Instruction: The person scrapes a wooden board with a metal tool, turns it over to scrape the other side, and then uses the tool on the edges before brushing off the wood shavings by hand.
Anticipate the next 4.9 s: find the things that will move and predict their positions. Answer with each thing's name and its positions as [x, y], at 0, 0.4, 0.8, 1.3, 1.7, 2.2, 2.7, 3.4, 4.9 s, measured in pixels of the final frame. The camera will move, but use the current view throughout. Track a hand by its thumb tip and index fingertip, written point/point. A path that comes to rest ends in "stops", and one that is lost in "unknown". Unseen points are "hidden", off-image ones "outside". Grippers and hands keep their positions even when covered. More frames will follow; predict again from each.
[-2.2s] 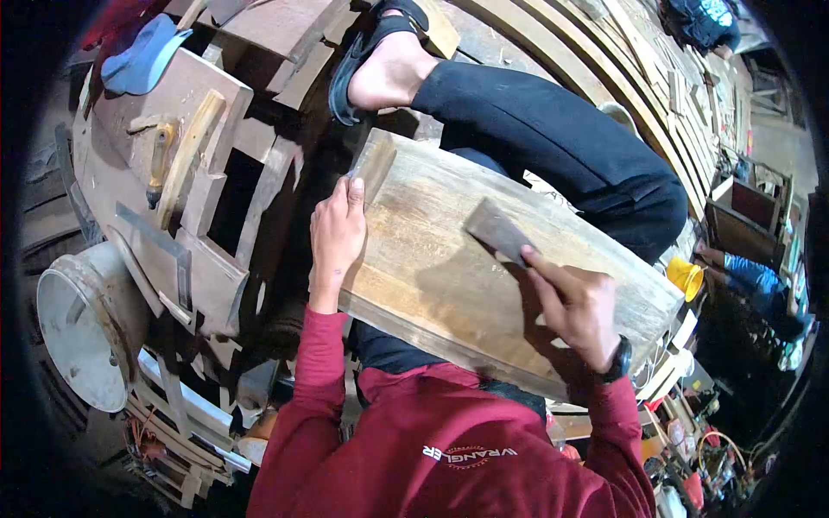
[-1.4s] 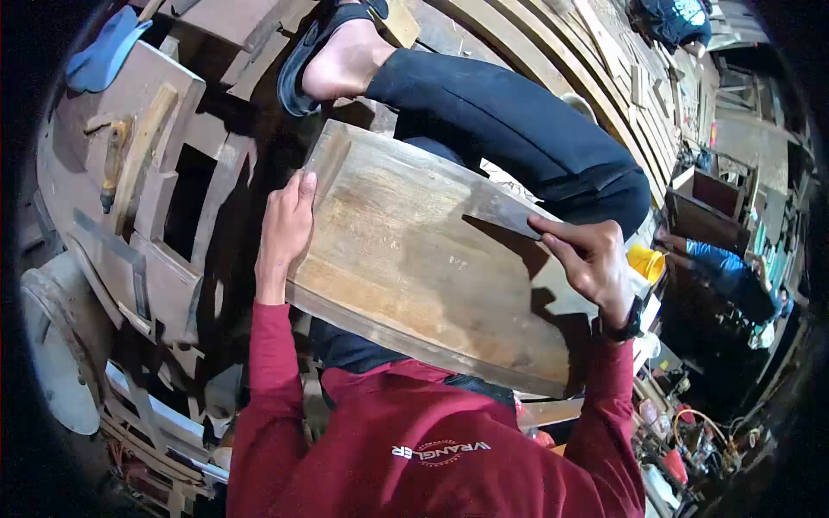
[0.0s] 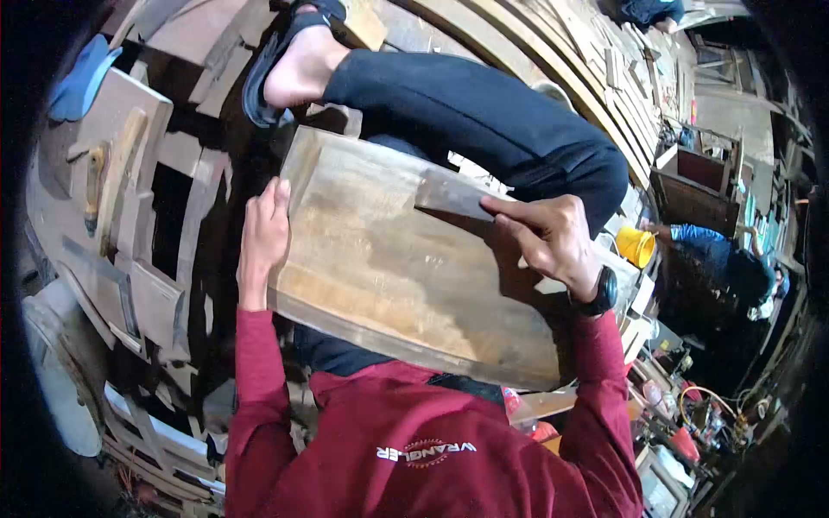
metal scraper with dark handle: [466, 199] [488, 211] [510, 218] [531, 230] [550, 238] [558, 243] [529, 233] [515, 222] [507, 219]
right hand: [507, 222]/[492, 202] [529, 237]/[516, 218] [546, 236]/[535, 220] [568, 253]/[557, 236] [586, 257]/[577, 243] [591, 270]/[582, 252] [565, 258]/[555, 241] [553, 249]/[540, 231] [539, 249]/[526, 227]

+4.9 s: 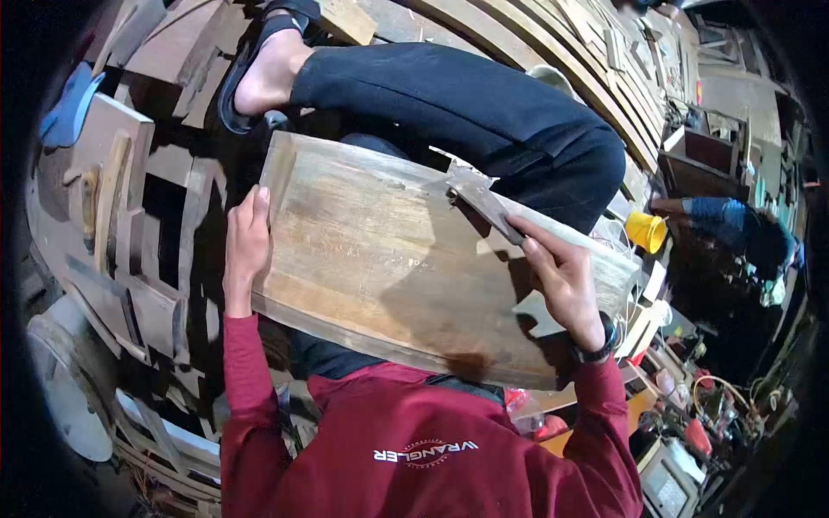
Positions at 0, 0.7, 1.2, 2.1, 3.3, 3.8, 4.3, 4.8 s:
wooden board: [425, 262] [424, 261] [425, 258] [437, 268] [433, 264] [436, 267] stops
metal scraper with dark handle: [492, 214] [478, 225] [480, 210] [533, 215] [531, 210] [528, 211] [526, 213] [519, 219]
left hand: [263, 185]/[263, 191] [260, 187]/[265, 198] [260, 185]/[265, 200] [452, 203]/[449, 187] [410, 193]/[398, 175] [326, 131]/[321, 120] [430, 200]/[426, 187] [396, 166]/[402, 168]
right hand: [528, 245]/[513, 221] [516, 257]/[504, 236] [515, 245]/[504, 222] [562, 255]/[557, 237] [562, 250]/[555, 234] [560, 250]/[551, 234] [556, 251]/[549, 236] [552, 254]/[545, 237]

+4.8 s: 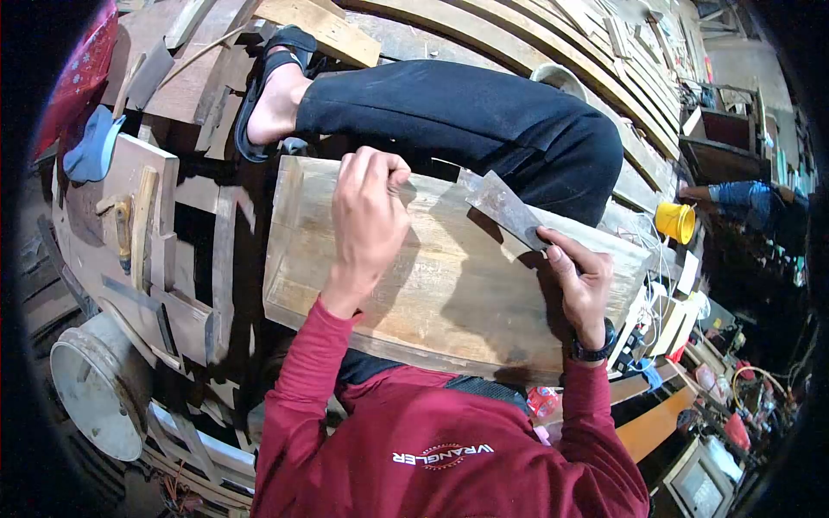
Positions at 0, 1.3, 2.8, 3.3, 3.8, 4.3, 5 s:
wooden board: [443, 269] [436, 263] [425, 255] [428, 256] [432, 261] stops
metal scraper with dark handle: [514, 216] [487, 234] [491, 224] [467, 210] [459, 207] [433, 205] [428, 199]
left hand: [392, 179]/[396, 179] [255, 225]/[266, 242] [262, 224]/[277, 256] [263, 224]/[277, 256] [266, 223]/[275, 257] [269, 223]/[280, 256] [265, 216]/[275, 250]
right hand: [551, 248]/[543, 231] [527, 259]/[516, 243] [529, 257]/[518, 233] [506, 239]/[490, 218] [502, 243]/[487, 220] [474, 239]/[455, 213] [472, 228]/[452, 203]

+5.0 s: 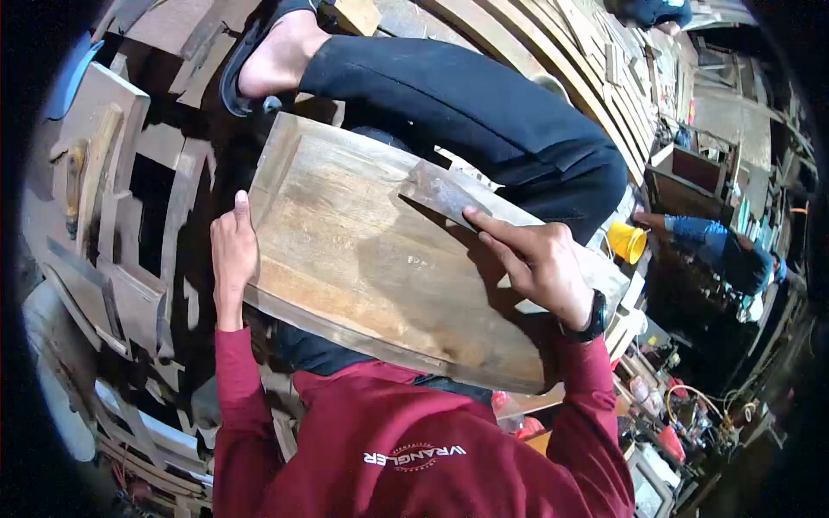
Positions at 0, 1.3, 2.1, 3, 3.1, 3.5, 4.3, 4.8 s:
metal scraper with dark handle: [449, 198] [460, 191] [419, 178] [488, 190] [531, 179] [457, 210] [527, 184] [535, 183]
left hand: [241, 182]/[244, 223] [244, 189]/[248, 229] [258, 193]/[259, 229] [248, 189]/[253, 225] [249, 191]/[253, 225] [248, 192]/[250, 228] [248, 197]/[253, 231] [247, 201]/[243, 200]
right hand: [491, 237]/[475, 207] [498, 223]/[480, 201] [457, 212]/[434, 194] [508, 260]/[515, 224] [507, 256]/[515, 217] [474, 274]/[463, 237] [517, 259]/[533, 222] [542, 242]/[548, 212]

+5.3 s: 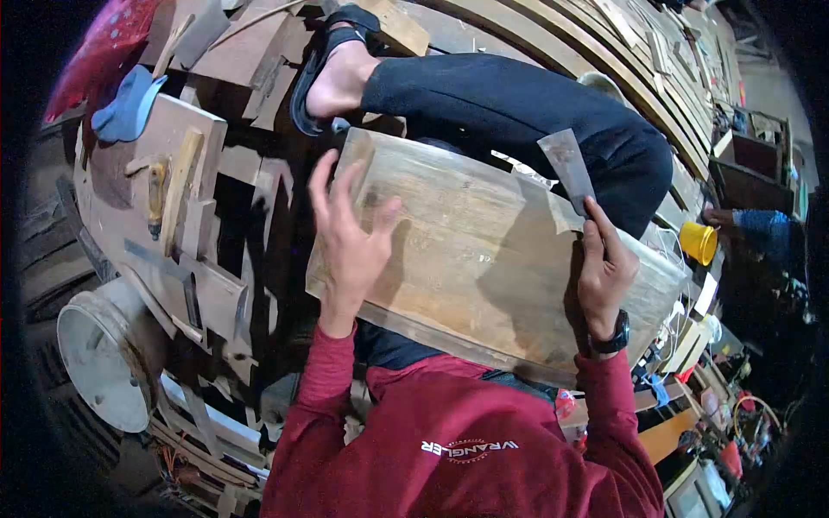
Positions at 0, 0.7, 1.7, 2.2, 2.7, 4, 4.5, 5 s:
wooden board: [479, 259] [479, 259] [490, 270] [491, 266] [494, 262] [500, 257] [498, 259] [497, 249]
metal scraper with dark handle: [573, 177] [573, 182] [539, 177] [508, 197] [511, 202] [535, 178] [495, 211] [454, 202]
left hand: [397, 197]/[365, 159] [420, 185]/[405, 174] [330, 207]/[331, 221] [329, 204]/[331, 219] [329, 207]/[332, 223] [329, 208]/[331, 222] [330, 205]/[332, 218] [329, 210]/[333, 225]
right hand: [591, 224]/[590, 200] [591, 232]/[592, 208] [558, 235]/[556, 196] [540, 250]/[530, 215] [540, 262]/[530, 226] [553, 246]/[550, 203] [526, 261]/[520, 228] [501, 238]/[487, 215]

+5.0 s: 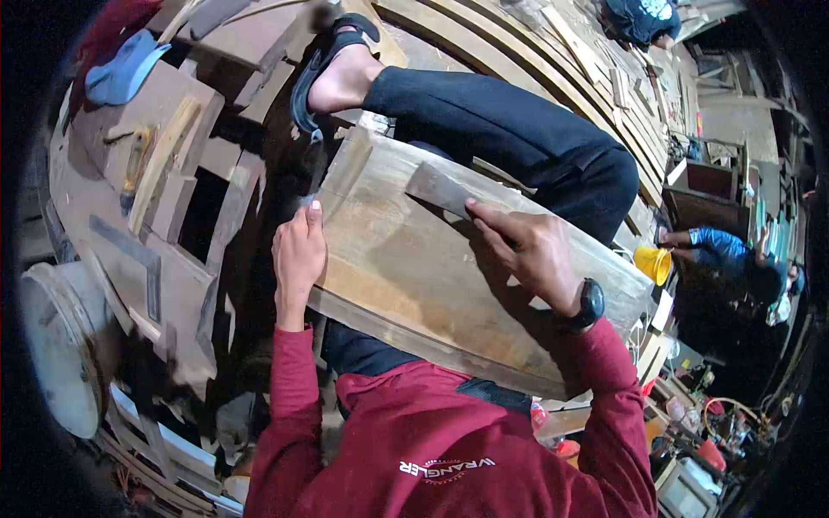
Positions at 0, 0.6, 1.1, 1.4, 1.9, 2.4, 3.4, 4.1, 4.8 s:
wooden board: [466, 262] [469, 268] [474, 274] [484, 275] [484, 271] [469, 275] [494, 301] [494, 285] [490, 293]
metal scraper with dark handle: [448, 194] [410, 187] [412, 229] [517, 307] [585, 297] [594, 298] [592, 312] [569, 323] [558, 322]
left hand: [315, 201]/[313, 222] [315, 202]/[316, 215] [315, 202]/[315, 211] [313, 202]/[314, 206] [319, 199]/[314, 209] [290, 197]/[278, 217] [535, 205]/[500, 206] [529, 203]/[495, 206] [523, 200]/[486, 201]
right hand: [491, 229]/[479, 207] [449, 224]/[434, 199] [452, 278]/[439, 240] [540, 327]/[546, 314] [613, 300]/[617, 300] [633, 291]/[627, 293] [646, 301]/[634, 310] [633, 289]/[614, 305] [618, 281]/[606, 295]

